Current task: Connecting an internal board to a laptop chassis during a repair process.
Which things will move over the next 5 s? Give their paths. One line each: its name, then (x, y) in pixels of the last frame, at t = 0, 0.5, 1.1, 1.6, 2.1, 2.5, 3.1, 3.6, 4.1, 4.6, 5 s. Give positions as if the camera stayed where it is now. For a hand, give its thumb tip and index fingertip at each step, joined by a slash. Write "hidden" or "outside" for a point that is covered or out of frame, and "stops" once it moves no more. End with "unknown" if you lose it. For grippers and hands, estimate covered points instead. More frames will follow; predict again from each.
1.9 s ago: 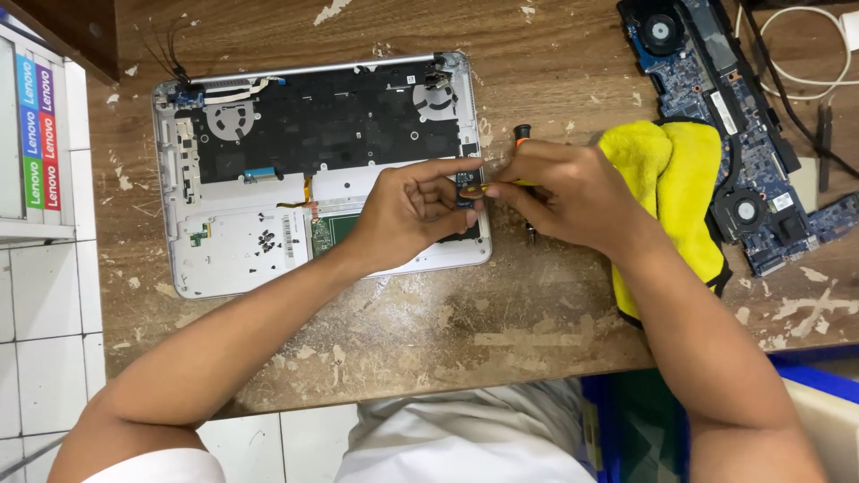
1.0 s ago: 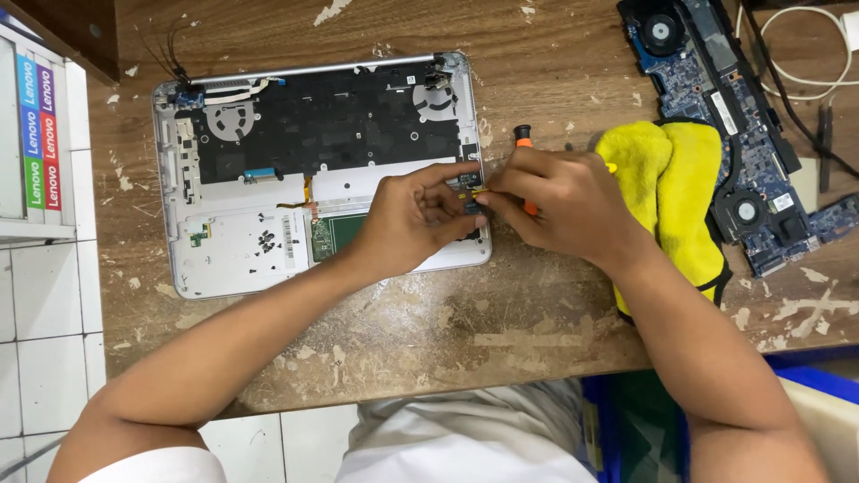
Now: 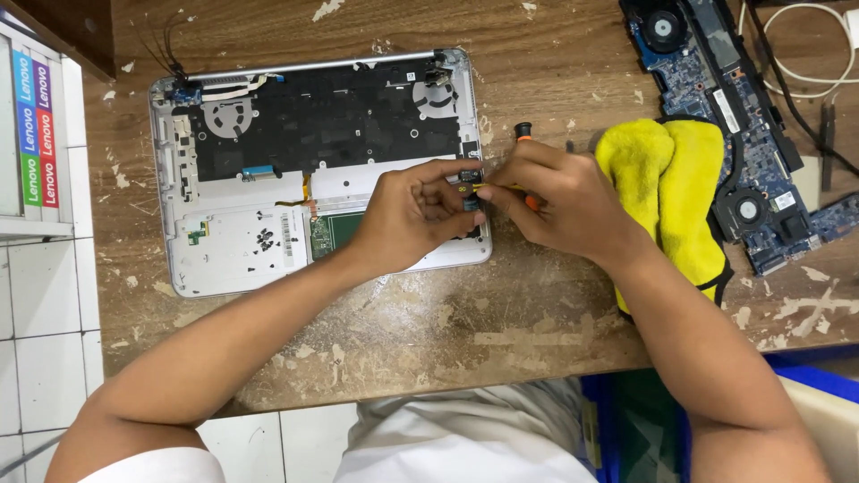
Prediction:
small yellow-handled brush: (499, 185) (495, 188) (501, 180) (506, 179) (511, 182) (520, 182) (524, 185) (514, 186) (512, 187) (514, 178) (517, 175)
right hand: (482, 186)/(490, 193) (484, 187)/(493, 190) (490, 181)/(497, 184) (495, 182)/(500, 184) (494, 180)/(498, 185) (503, 179)/(516, 191) (503, 183)/(519, 191) (498, 183)/(507, 192) (493, 187)/(503, 190) (494, 178)/(504, 177) (507, 178)/(511, 174)

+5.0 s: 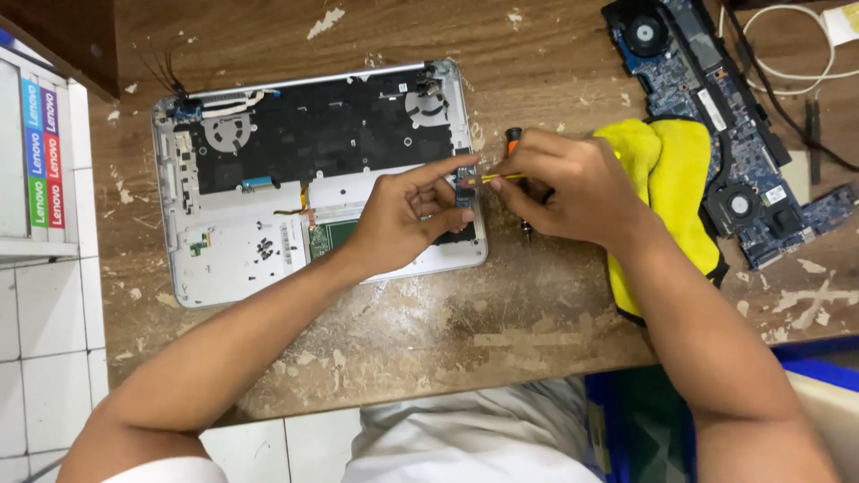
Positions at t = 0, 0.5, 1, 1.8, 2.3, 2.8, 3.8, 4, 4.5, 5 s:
right hand: (498, 180)/(501, 177) (488, 186)/(487, 186) (485, 185)/(488, 188) (497, 166)/(500, 173) (491, 176)/(493, 180) (488, 179)/(488, 180) (490, 185)/(492, 189) (494, 183)/(503, 191) (487, 186)/(492, 188) (490, 187)/(496, 194)

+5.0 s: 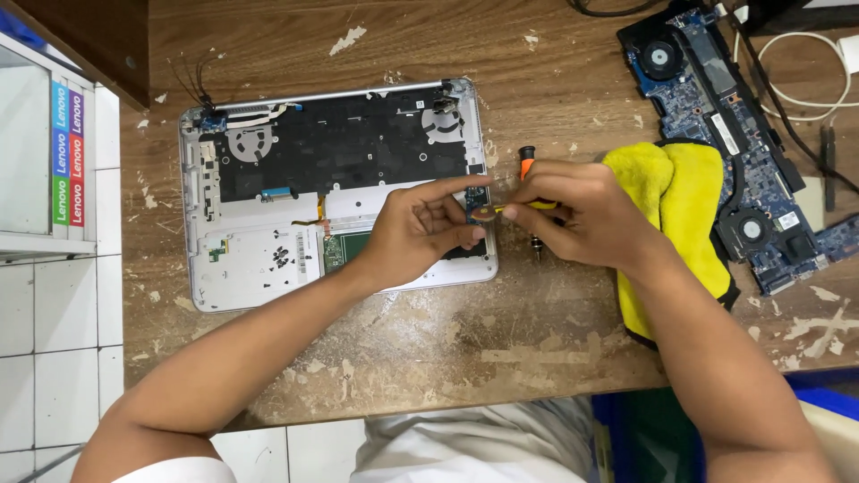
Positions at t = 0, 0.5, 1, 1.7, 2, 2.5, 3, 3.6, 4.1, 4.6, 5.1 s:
small yellow-handled brush: (521, 207) (524, 197) (510, 208) (509, 202) (499, 206) (507, 204) (514, 208) (502, 208) (506, 216) (512, 208) (508, 201)
right hand: (502, 206)/(509, 213) (511, 193)/(514, 200) (494, 210)/(494, 212) (499, 204)/(502, 205) (489, 211)/(487, 212) (491, 207)/(503, 208) (494, 211)/(505, 212) (489, 212)/(499, 214) (488, 221)/(501, 225) (495, 210)/(508, 213) (499, 205)/(511, 207)

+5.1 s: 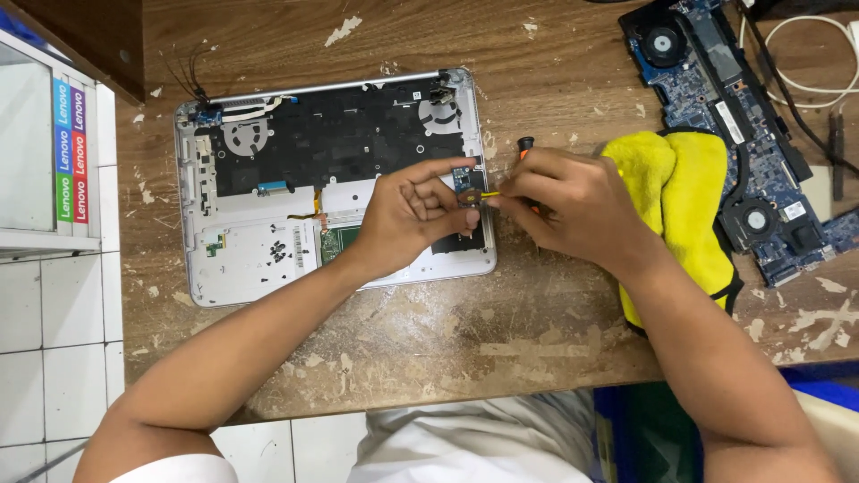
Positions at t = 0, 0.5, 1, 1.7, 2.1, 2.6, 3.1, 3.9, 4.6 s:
small yellow-handled brush: (507, 192) (515, 177) (519, 185) (499, 211) (496, 209) (501, 209) (504, 207) (505, 198) (502, 211)
left hand: (475, 219)/(473, 163) (476, 226)/(476, 170) (473, 220)/(472, 164) (474, 210)/(485, 180) (465, 195)/(467, 189) (465, 192)/(465, 194) (462, 189)/(463, 193) (463, 190)/(465, 195) (469, 198)/(469, 201)
right hand: (498, 196)/(510, 198) (506, 178)/(516, 184) (504, 185)/(508, 188) (488, 217)/(491, 214) (487, 215)/(503, 220) (489, 215)/(510, 219) (496, 215)/(520, 218) (495, 205)/(515, 209) (491, 220)/(510, 219)

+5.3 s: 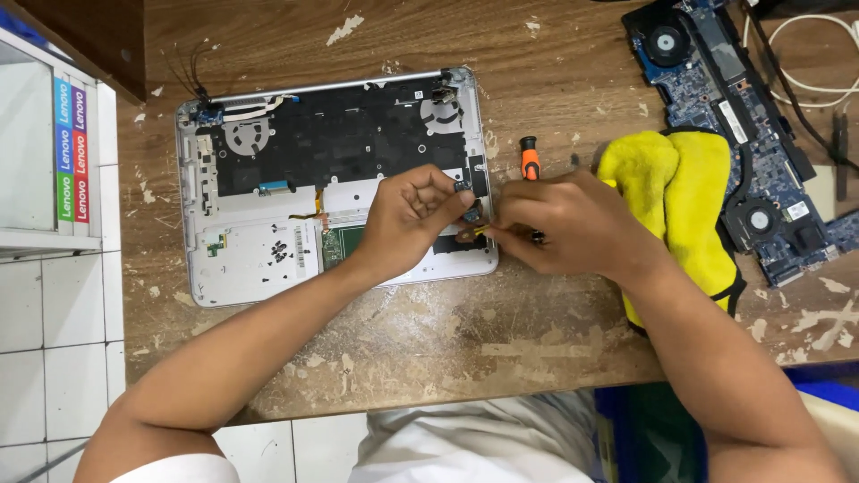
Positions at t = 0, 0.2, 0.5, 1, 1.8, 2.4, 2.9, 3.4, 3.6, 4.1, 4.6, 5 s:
small blue circuit board: (468, 204) (466, 202) (463, 195) (463, 194) (462, 195) (459, 193) (456, 191) (461, 196) stops
small yellow-handled brush: (502, 221) (505, 207) (502, 210) (508, 208) (502, 199) (532, 173) (504, 187) (516, 173) (505, 199) (496, 204) (498, 209) (504, 202)
left hand: (465, 197)/(466, 198) (468, 197)/(469, 197) (465, 193)/(467, 193) (462, 192)/(466, 192) (462, 188)/(465, 196) (454, 182)/(456, 193) (454, 176)/(458, 188) (458, 188)/(462, 198) stops
right hand: (493, 232)/(511, 228) (497, 215)/(515, 216) (490, 220)/(511, 221) (500, 214)/(527, 219) (490, 201)/(511, 213) (523, 169)/(542, 188) (499, 185)/(517, 201) (508, 175)/(527, 191) (487, 199)/(507, 208) (486, 211)/(503, 216) (490, 220)/(506, 221) (493, 209)/(513, 212)

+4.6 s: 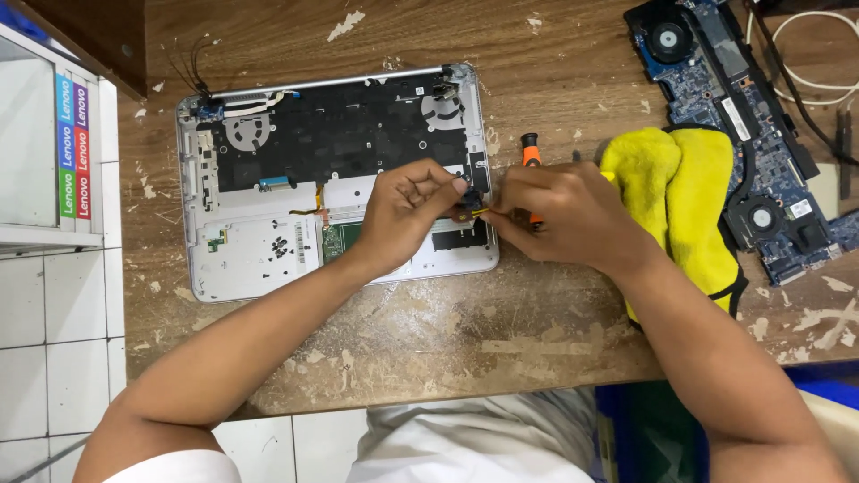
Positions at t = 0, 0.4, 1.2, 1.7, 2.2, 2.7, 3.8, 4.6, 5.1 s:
small blue circuit board: (467, 193) (466, 192) (468, 195) (468, 195) (467, 191) (468, 191) (470, 198) (462, 186) (455, 176)
left hand: (460, 182)/(467, 191) (461, 181)/(470, 189) (462, 186)/(471, 193) (460, 183)/(469, 189) (460, 183)/(467, 189) (461, 181)/(469, 187) (467, 189)/(473, 196) (455, 178)/(467, 181) (454, 177)/(461, 171)
right hand: (491, 216)/(507, 217) (494, 205)/(514, 209) (500, 215)/(521, 213) (492, 222)/(513, 226) (493, 211)/(517, 219) (496, 213)/(518, 218) (503, 218)/(519, 216) (497, 208)/(513, 206) (496, 193)/(514, 197)

